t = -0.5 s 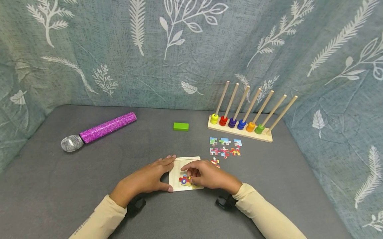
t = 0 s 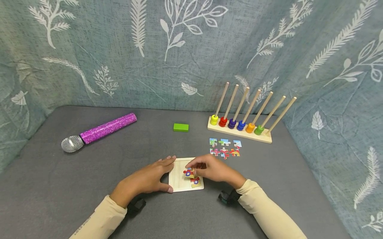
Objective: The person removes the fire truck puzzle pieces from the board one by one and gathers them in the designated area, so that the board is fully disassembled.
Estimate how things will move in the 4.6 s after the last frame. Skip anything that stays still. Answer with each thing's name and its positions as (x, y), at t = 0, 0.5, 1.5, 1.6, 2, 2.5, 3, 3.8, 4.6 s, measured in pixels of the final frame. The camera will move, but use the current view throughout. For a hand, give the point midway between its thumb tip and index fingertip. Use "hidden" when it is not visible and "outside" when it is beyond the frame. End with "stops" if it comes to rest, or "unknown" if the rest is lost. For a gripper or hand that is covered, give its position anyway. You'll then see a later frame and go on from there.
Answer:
red puzzle piece with blue wheel: (189, 173) (197, 171) (222, 164) (224, 164) (225, 164) (224, 165) (225, 165) hidden hidden
right hand: (183, 169) (190, 165) (214, 159) (216, 158) (217, 159) (217, 160) (218, 159) (207, 161) (192, 173)

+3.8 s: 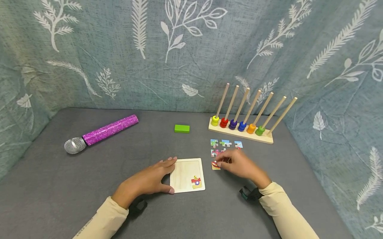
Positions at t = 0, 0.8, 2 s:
right hand: (208, 162) (193, 173) (187, 180)

